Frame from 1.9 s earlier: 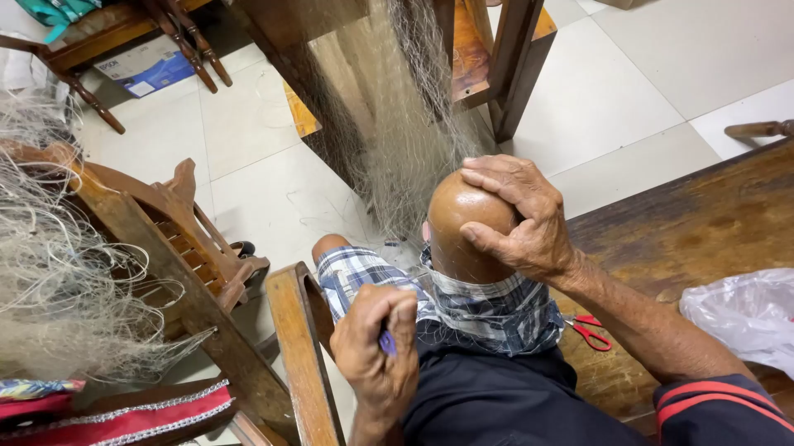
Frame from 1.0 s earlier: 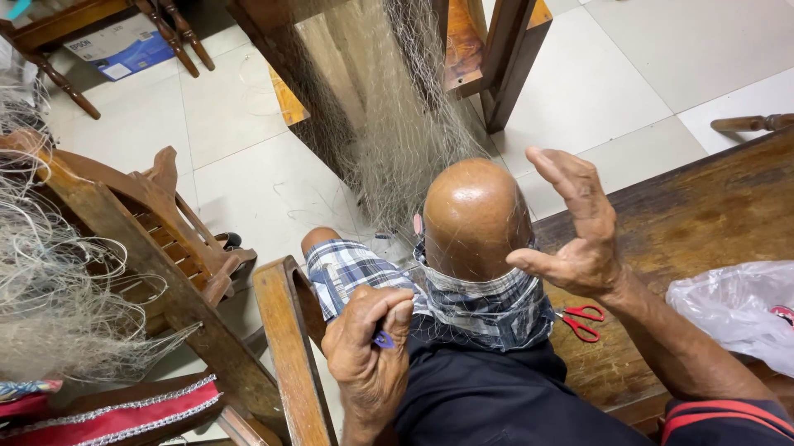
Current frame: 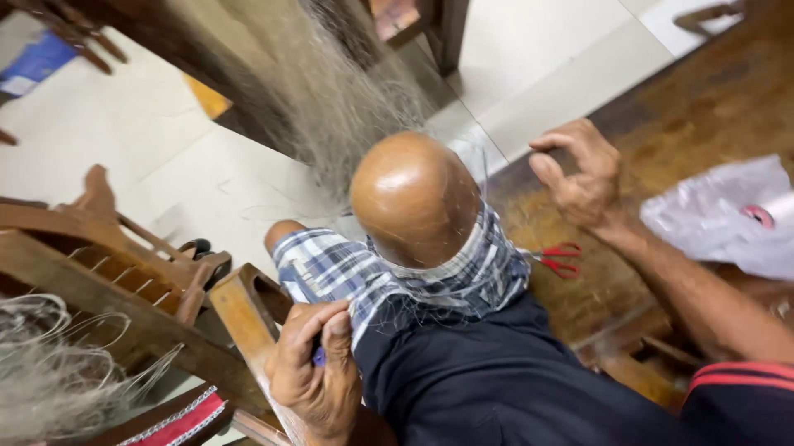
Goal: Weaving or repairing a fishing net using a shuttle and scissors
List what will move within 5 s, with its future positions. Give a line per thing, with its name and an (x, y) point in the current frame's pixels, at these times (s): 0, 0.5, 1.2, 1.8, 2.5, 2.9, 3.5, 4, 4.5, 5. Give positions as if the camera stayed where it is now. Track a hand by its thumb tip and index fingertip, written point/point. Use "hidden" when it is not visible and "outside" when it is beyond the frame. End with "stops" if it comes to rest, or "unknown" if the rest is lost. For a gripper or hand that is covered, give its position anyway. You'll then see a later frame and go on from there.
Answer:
red-handled scissors: (550, 258) (545, 257) (565, 269) (595, 246) (598, 199) (596, 175) (547, 167) (507, 189) stops
purple netting shuttle: (319, 357) (318, 352) (315, 333) (308, 331) (306, 330) (308, 330) (312, 327) stops
translucent fishing net: (329, 105) (307, 108) (295, 117) (281, 136) (289, 128) (290, 120) (320, 85) (331, 81) (325, 85) (319, 89)
left hand: (342, 317)/(340, 308) (338, 314)/(340, 304) (334, 301)/(337, 292) (323, 299)/(328, 291) (321, 302)/(328, 293) (321, 301)/(330, 294) (328, 293)/(332, 287) (330, 291)/(333, 282) stops
right hand: (536, 152)/(537, 146) (548, 277)/(561, 248) (577, 281)/(575, 263) (587, 254)/(581, 256) (603, 196)/(581, 195) (590, 194)/(581, 173) (548, 206)/(530, 134) (518, 230)/(486, 168) (515, 210)/(481, 164) (519, 207)/(488, 165)

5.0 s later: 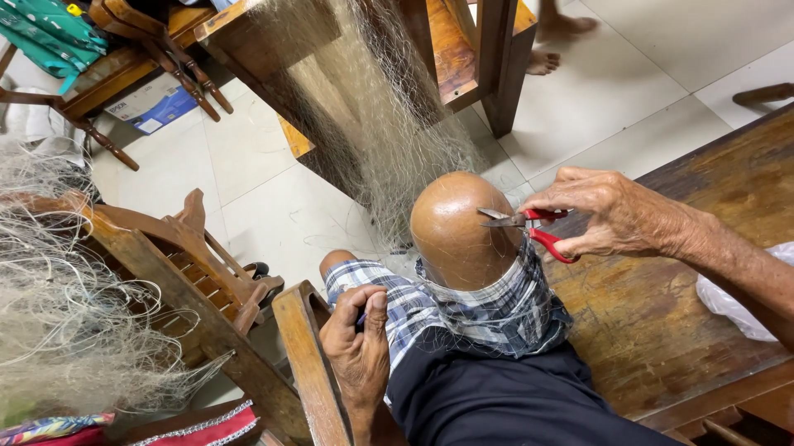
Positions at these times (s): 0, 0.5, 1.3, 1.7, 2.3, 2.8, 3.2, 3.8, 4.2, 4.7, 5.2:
red-handled scissors: (531, 227) (532, 227) (551, 207) (553, 214) (559, 196) (517, 161) (509, 164) (513, 167) (579, 160) (560, 262) (543, 280)
purple netting shuttle: (361, 322) (363, 320) (351, 335) (353, 253) (351, 222) (393, 231) (391, 247) (354, 244) (360, 262) (415, 272) (477, 266)
translucent fishing net: (391, 136) (398, 138) (354, 160) (324, 165) (282, 156) (324, 145) (322, 147) (314, 139) (242, 193) (264, 198) (281, 197)
left hand: (378, 295)/(383, 291) (380, 295)/(385, 291) (374, 301)/(374, 290) (372, 227)/(374, 215) (357, 197)/(362, 189) (404, 214)/(400, 198) (389, 245)/(397, 214) (366, 239)/(369, 209) (345, 249)/(376, 224) (396, 251)/(408, 233) (460, 249)/(468, 239)
right hand: (550, 249)/(523, 208) (551, 251)/(525, 216) (571, 225)/(548, 179) (569, 224)/(554, 188) (556, 236)/(544, 176) (501, 219)/(496, 149) (488, 224)/(511, 191) (497, 224)/(484, 162) (545, 228)/(538, 151) (579, 322)/(531, 276) (542, 314)/(524, 307)

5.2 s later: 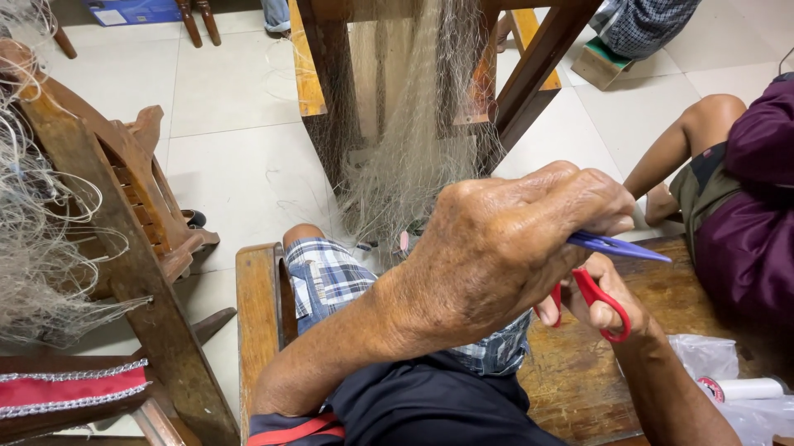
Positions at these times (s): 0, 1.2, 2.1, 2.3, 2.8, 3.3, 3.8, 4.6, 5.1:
red-handled scissors: (588, 290) (589, 277) (557, 304) (564, 333) (561, 342) stops
purple netting shuttle: (610, 247) (600, 251) (407, 262) (425, 277) (401, 282) (381, 309) (365, 327) (319, 379) (264, 378)
translucent fishing net: (416, 124) (412, 122) (403, 140) (408, 143) (411, 145) (411, 149) (437, 134) (425, 139) (405, 144)
left hand: (589, 229)/(619, 218) (561, 241)/(603, 226) (421, 248)/(423, 249) (438, 267)/(434, 273) (401, 279)/(402, 288) (381, 311)/(389, 308) (347, 313)/(357, 322) (357, 351)/(366, 347) (307, 345)/(315, 344)
right hand: (594, 316)/(549, 313) (596, 308)/(539, 282) (537, 311)/(560, 309) (553, 340)/(578, 333) (549, 351)/(562, 345) (559, 353)/(571, 345) (550, 361)/(564, 357) (544, 200)/(502, 194) (486, 172)/(452, 159)

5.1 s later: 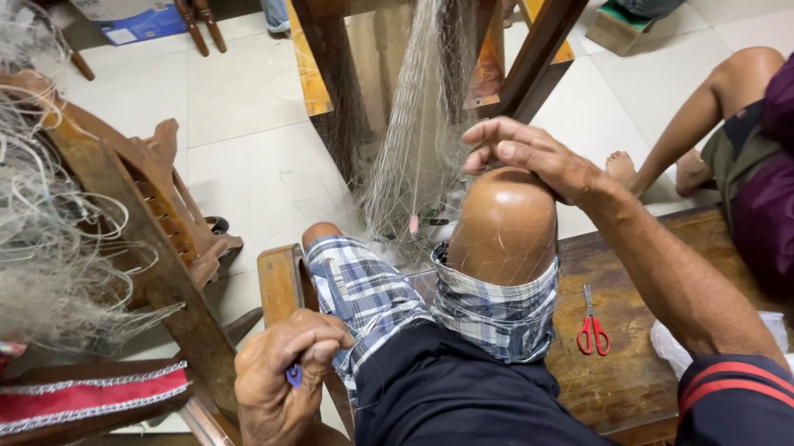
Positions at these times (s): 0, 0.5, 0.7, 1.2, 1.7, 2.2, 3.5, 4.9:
purple netting shuttle: (294, 374) (282, 335) (296, 325) (324, 284) (329, 255) (301, 278) (487, 340) (449, 331)
translucent fishing net: (416, 130) (414, 139) (412, 136) (418, 136) (421, 136) (446, 128) (453, 133) (460, 124)
left hand: (333, 340)/(341, 338) (308, 308)/(315, 306) (322, 306)/(326, 299) (325, 276)/(331, 265) (330, 251)/(335, 243) (317, 261)/(323, 251) (503, 326)/(492, 324) (472, 307)/(476, 298)
right hand: (503, 151)/(467, 141) (539, 144)/(531, 127) (555, 151)/(554, 137) (572, 151)/(581, 141) (563, 184)/(567, 155) (558, 205)/(561, 163) (592, 252)/(615, 204) (528, 304)/(536, 307)

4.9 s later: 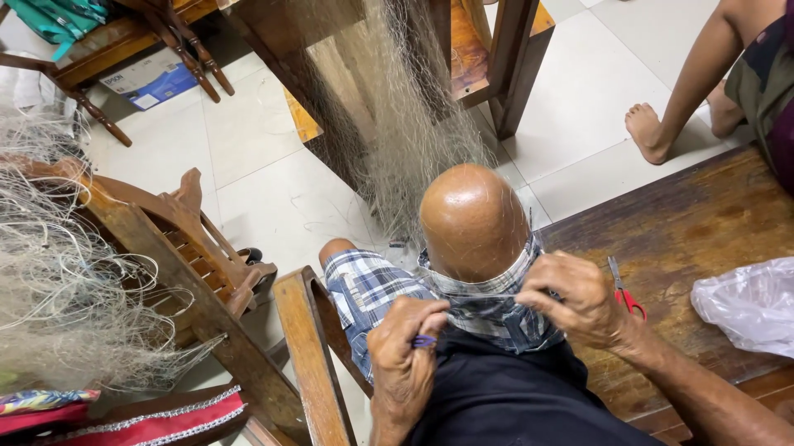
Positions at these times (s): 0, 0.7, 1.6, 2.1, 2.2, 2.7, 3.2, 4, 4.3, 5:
purple netting shuttle: (423, 342) (438, 373) (257, 423) (246, 377) (246, 370) (250, 357) (260, 359) (259, 364) (387, 234) (343, 228)
translucent fishing net: (409, 136) (415, 136) (382, 140) (376, 150) (373, 151) (372, 155) (381, 145) (392, 141) (381, 138) (353, 141)
turquoise oval net float: hidden hidden (534, 286) (550, 310) (544, 326) (482, 341) stops
left hand: (442, 315)/(448, 305) (459, 336)/(453, 321) (281, 387)/(275, 368) (262, 350)/(250, 344) (258, 346)/(247, 340) (254, 341)/(258, 330) (276, 339)/(274, 330) (276, 335)/(273, 310) (408, 225)/(405, 208) (347, 214)/(347, 222)
right hand: (516, 299)/(527, 300) (498, 330)/(498, 310) (549, 272)/(547, 259) (576, 303)/(569, 293) (570, 320)/(558, 306) (544, 361)/(523, 325) (412, 294)/(420, 230) (430, 327)/(389, 286) (428, 318)/(404, 292) (431, 323)/(399, 293)

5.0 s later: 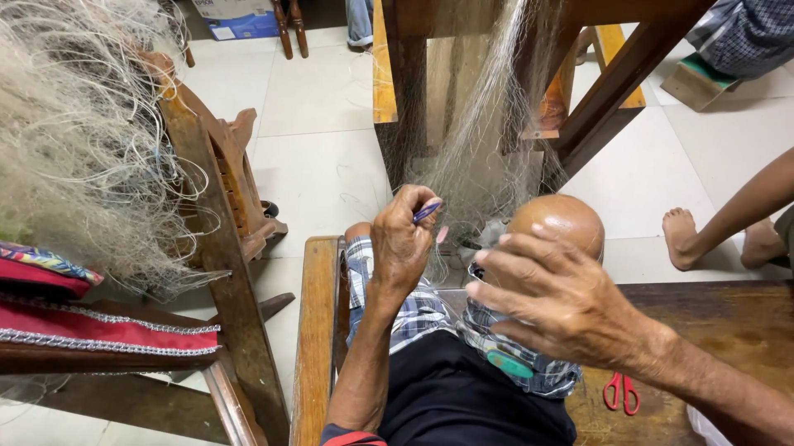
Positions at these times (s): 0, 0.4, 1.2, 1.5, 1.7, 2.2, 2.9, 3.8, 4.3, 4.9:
purple netting shuttle: (426, 212) (424, 206) (412, 202) (411, 205) (411, 206) (390, 199) (381, 203) (375, 204) (365, 197) (380, 198)
left hand: (435, 201)/(432, 208) (413, 198)/(418, 194) (397, 216)/(405, 182) (401, 214)/(410, 183) (426, 202)/(422, 183) (411, 193)/(416, 184) (406, 192)/(414, 188) (401, 191)/(408, 189) (397, 188)/(405, 186) (413, 192)/(427, 185)
right hand: (488, 328)/(473, 288) (546, 218)/(527, 187) (542, 218)/(537, 163) (537, 224)/(534, 167) (536, 227)/(525, 173) (537, 240)/(514, 198) (535, 238)/(521, 179) (529, 236)/(511, 204) (524, 241)/(525, 210) (523, 189)/(557, 205)

